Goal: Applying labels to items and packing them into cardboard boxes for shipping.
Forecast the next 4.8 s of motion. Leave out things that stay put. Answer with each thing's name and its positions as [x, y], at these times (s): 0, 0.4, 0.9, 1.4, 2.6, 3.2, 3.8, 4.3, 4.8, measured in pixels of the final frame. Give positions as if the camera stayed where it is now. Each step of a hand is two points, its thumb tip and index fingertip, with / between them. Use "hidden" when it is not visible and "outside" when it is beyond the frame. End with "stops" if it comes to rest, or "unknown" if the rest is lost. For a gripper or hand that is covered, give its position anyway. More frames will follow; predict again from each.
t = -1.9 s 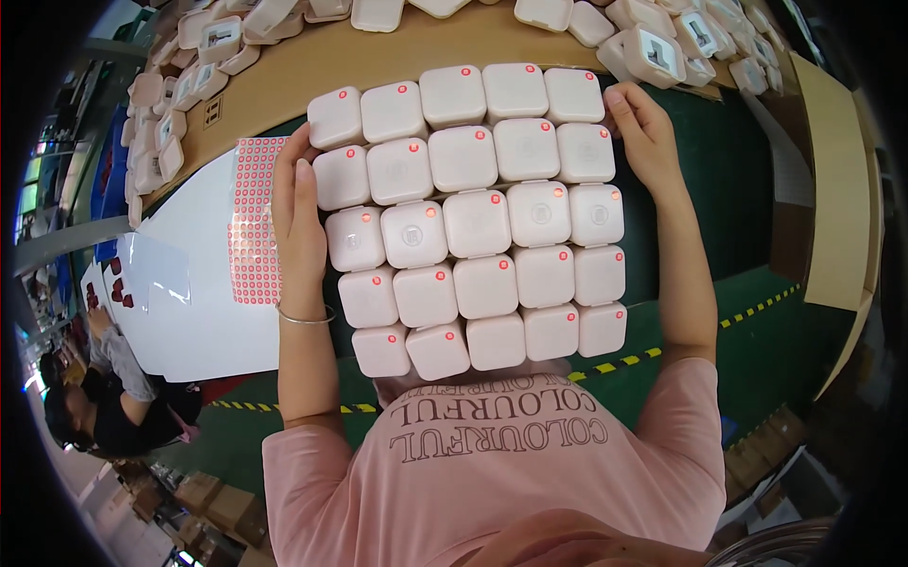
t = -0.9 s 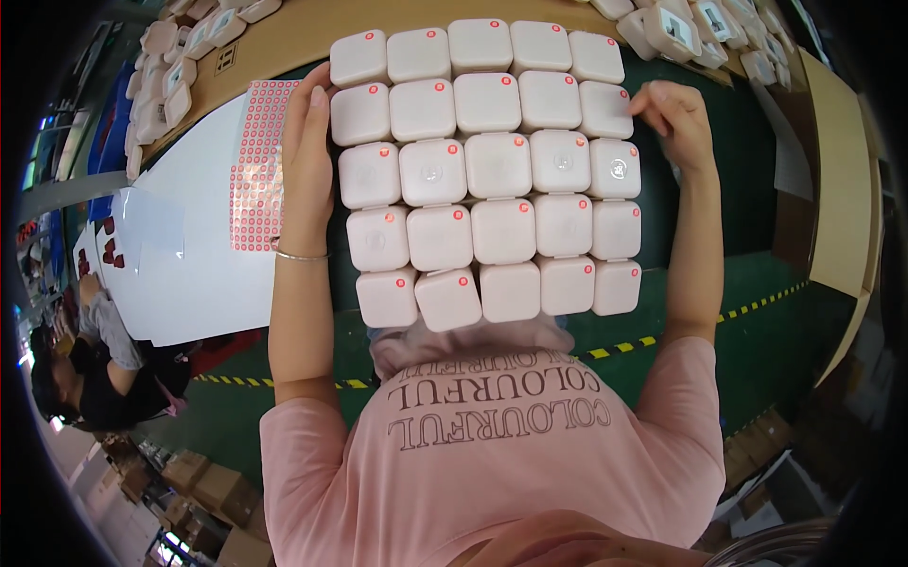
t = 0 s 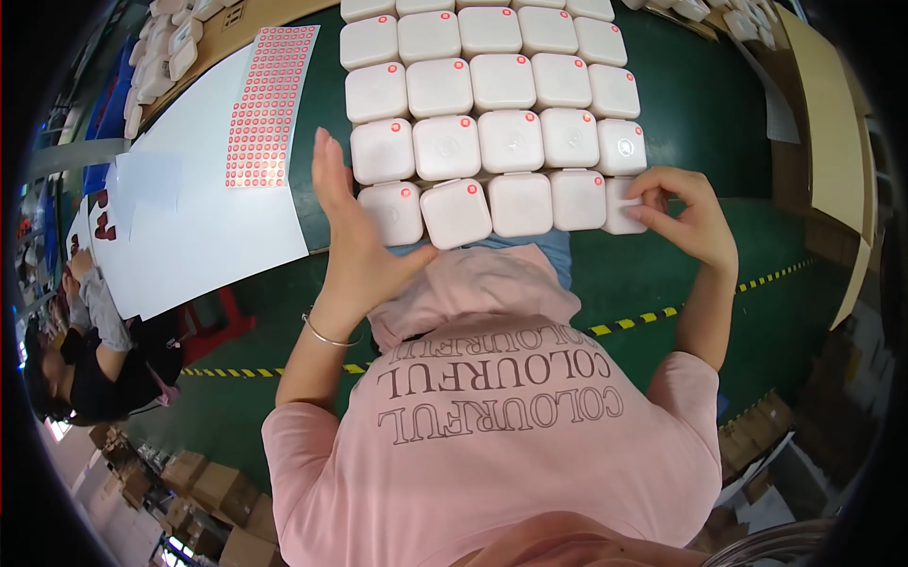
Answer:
long sheet of red stickers: [267, 106] [267, 106] [276, 104] [335, 119] [436, 228] [460, 252] [470, 279] [470, 292] [470, 299]
left hand: [439, 243]/[338, 134] [438, 239]/[340, 127] [246, 115]/[221, 110] [313, 154]/[304, 127] [415, 234]/[398, 147] [456, 235]/[456, 220] [475, 241]/[475, 230] [475, 244]/[475, 236] [472, 244]/[466, 244]
right hand: [640, 215]/[637, 202] [625, 239]/[645, 212] [639, 204]/[653, 191] [576, 129]/[571, 47] [508, 238]/[491, 216] [518, 236]/[506, 213] [527, 237]/[519, 221] [527, 242]/[521, 226] [528, 242]/[524, 230]

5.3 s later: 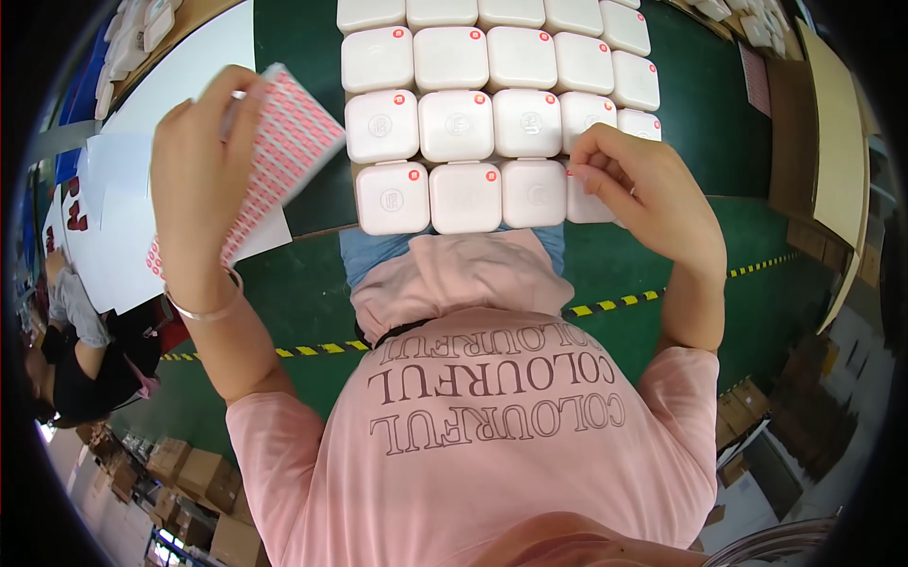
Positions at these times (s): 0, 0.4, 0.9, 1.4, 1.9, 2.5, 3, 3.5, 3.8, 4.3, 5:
layer of pink cases on a cardboard sheet: [521, 58] [521, 58] [521, 58] [521, 58] [521, 58] [511, 65] [519, 62] [523, 54] [517, 57] [621, 94] [629, 105]
long sheet of red stickers: [265, 163] [262, 108] [244, 105] stops
small round red sticker: [570, 173] [557, 172] [550, 173] [550, 175] hidden hidden hidden hidden hidden hidden hidden
cardboard shipping box: [827, 149] [827, 149] [827, 149] [827, 149] [840, 168] [836, 151] stops
left hand: [262, 88]/[262, 93] [263, 44]/[259, 48] [288, 57]/[276, 19] [305, 169]/[329, 120] [297, 174]/[325, 141] [321, 196]/[346, 151] [354, 181]/[372, 146] [383, 211]/[372, 139] [384, 210]/[358, 105] [375, 204]/[373, 40] [512, 195]/[549, 75]
right hand: [586, 175]/[588, 167] [570, 168]/[578, 161] [568, 167]/[595, 161] [692, 164]/[695, 142] [833, 182]/[855, 189] [650, 221]/[638, 178] [652, 195]/[631, 168] [660, 186]/[632, 139] [632, 201]/[616, 119] [648, 241]/[659, 151] [723, 274]/[721, 261]

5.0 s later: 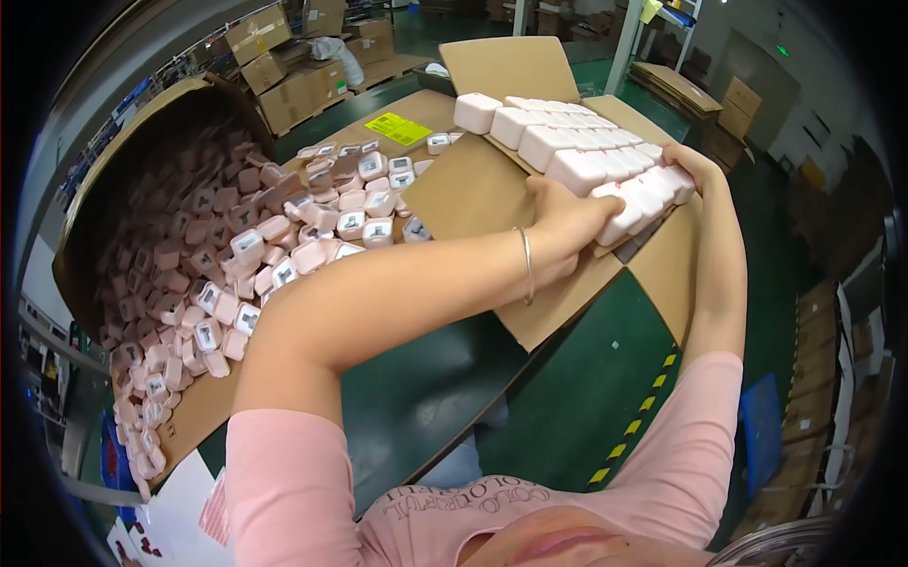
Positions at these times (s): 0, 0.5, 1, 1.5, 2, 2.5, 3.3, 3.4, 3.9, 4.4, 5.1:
layer of pink cases on a cardboard sheet: [589, 145] [592, 156] [577, 170] [588, 158] [588, 158] [588, 158] [588, 158] hidden hidden hidden hidden
cardboard shipping box: [553, 213] [553, 213] [553, 213] [553, 213] [568, 211] [529, 186] [576, 174] [578, 176] [588, 180] [586, 139] [596, 124]
single pink square case: [477, 112] [467, 124] [452, 134] [495, 132] [498, 148] hidden hidden hidden hidden hidden hidden
left hand: [617, 203]/[554, 184] [627, 187]/[580, 181] [497, 168]/[478, 138] [501, 149]/[505, 122] [491, 199]/[465, 163] [435, 165]/[385, 136] [455, 67]/[470, 84] [518, 124]/[512, 119] [540, 146]/[535, 118] [555, 159]/[537, 147] [559, 106]/[535, 112]
right hand: [658, 156]/[651, 157] [656, 155]/[650, 161] [612, 164]/[610, 148] [543, 203]/[533, 189] [621, 168]/[616, 164] [620, 302]/[645, 268] [539, 210]/[547, 182] [543, 211]/[546, 181] [546, 217]/[544, 189] [580, 208]/[566, 165] [578, 157]/[563, 139]

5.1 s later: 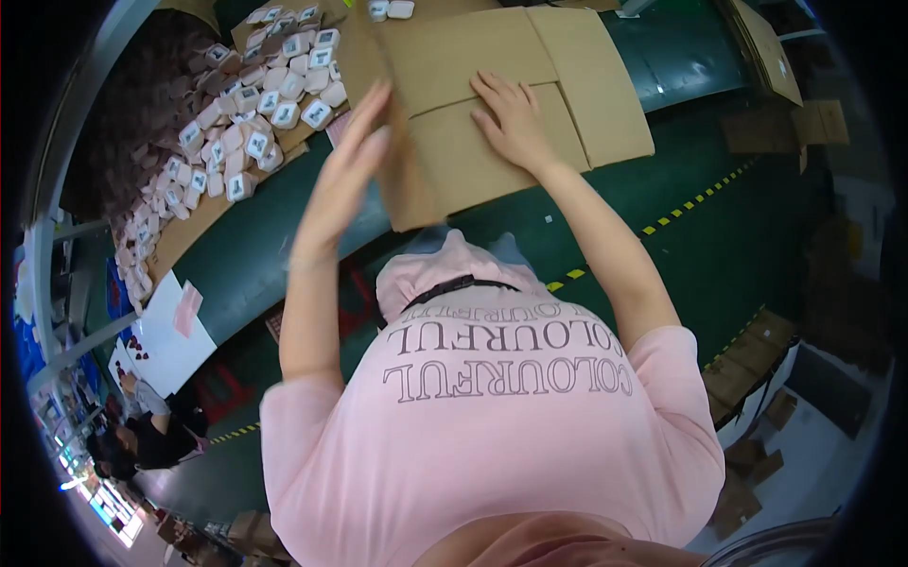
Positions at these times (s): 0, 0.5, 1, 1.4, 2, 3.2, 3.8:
cardboard shipping box: [482, 113] [476, 91] [462, 108] [549, 106] [566, 104] [558, 97] [560, 91]
left hand: [370, 139]/[382, 99] [454, 119]/[443, 79] [394, 131]/[381, 121] [558, 183]/[547, 165] [519, 60]/[500, 45] [499, 85]/[473, 71] [543, 69]/[543, 66]
right hand: [476, 114]/[476, 81] [611, 102]/[600, 90] [476, 179]/[476, 135] [600, 119]/[603, 88] [595, 112]/[593, 80] [610, 75]/[593, 27] [617, 86]/[593, 49]

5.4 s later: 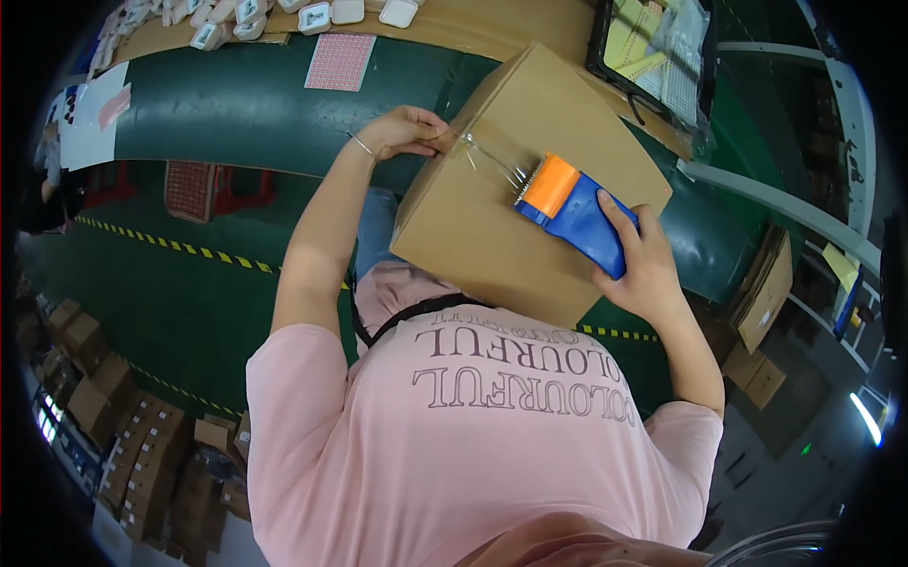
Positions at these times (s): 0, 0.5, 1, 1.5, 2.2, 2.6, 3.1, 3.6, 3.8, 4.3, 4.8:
cardboard shipping box: [532, 191] [532, 191] [550, 207] [538, 202] [533, 203] [540, 196] [550, 179] [548, 180] [568, 146] [502, 104] [478, 107]
blue and orange tape dispenser: [575, 213] [582, 213] [644, 289] [614, 280] [613, 278] [594, 265] hidden hidden hidden hidden hidden
left hand: [441, 129]/[444, 134] [473, 84]/[469, 48] [572, 145]/[573, 87] [595, 225]/[624, 180] [592, 219]/[622, 177] [601, 219]/[632, 174] [597, 216]/[618, 167] [484, 215]/[481, 171] [484, 175]/[483, 127] [502, 97]/[473, 36] [515, 178]/[484, 108]
right hand: [610, 264]/[602, 194] [614, 272]/[611, 200] [655, 338]/[663, 279] [623, 313]/[637, 272] [620, 306]/[624, 260] [594, 281]/[600, 248] unknown

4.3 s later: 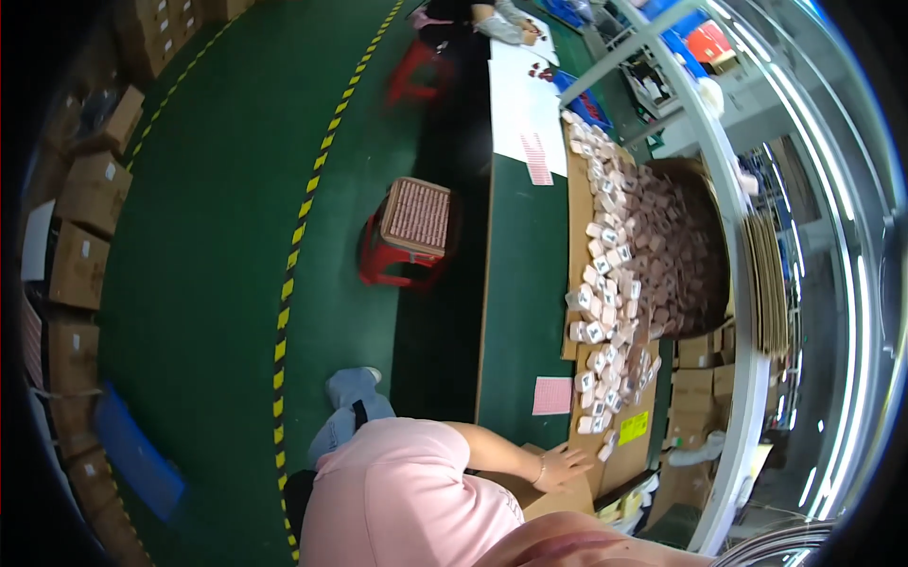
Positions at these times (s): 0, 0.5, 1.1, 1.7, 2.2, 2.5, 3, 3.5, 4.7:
cardboard shipping box: [553, 493] [542, 480] [535, 500] [524, 510] stops
short sheet of red stickers: [552, 395] [552, 395] [552, 395] [552, 395] [552, 395] [558, 395] [540, 396] [557, 445] [568, 480]
left hand: [562, 494]/[586, 467] [524, 520]/[544, 484] [507, 509]/[538, 482] [495, 502]/[528, 476] [507, 447]/[523, 429] [530, 406]/[547, 384] [519, 394]/[524, 368] [549, 439]/[552, 435] [539, 485]/[551, 485]
right hand: [582, 550]/[591, 552] [582, 527]/[609, 520] [515, 524]/[535, 522] [502, 515]/[530, 507] [500, 511]/[530, 500] [500, 510]/[529, 499] [500, 510]/[529, 499] [505, 510]/[535, 500] [548, 497]/[556, 497]

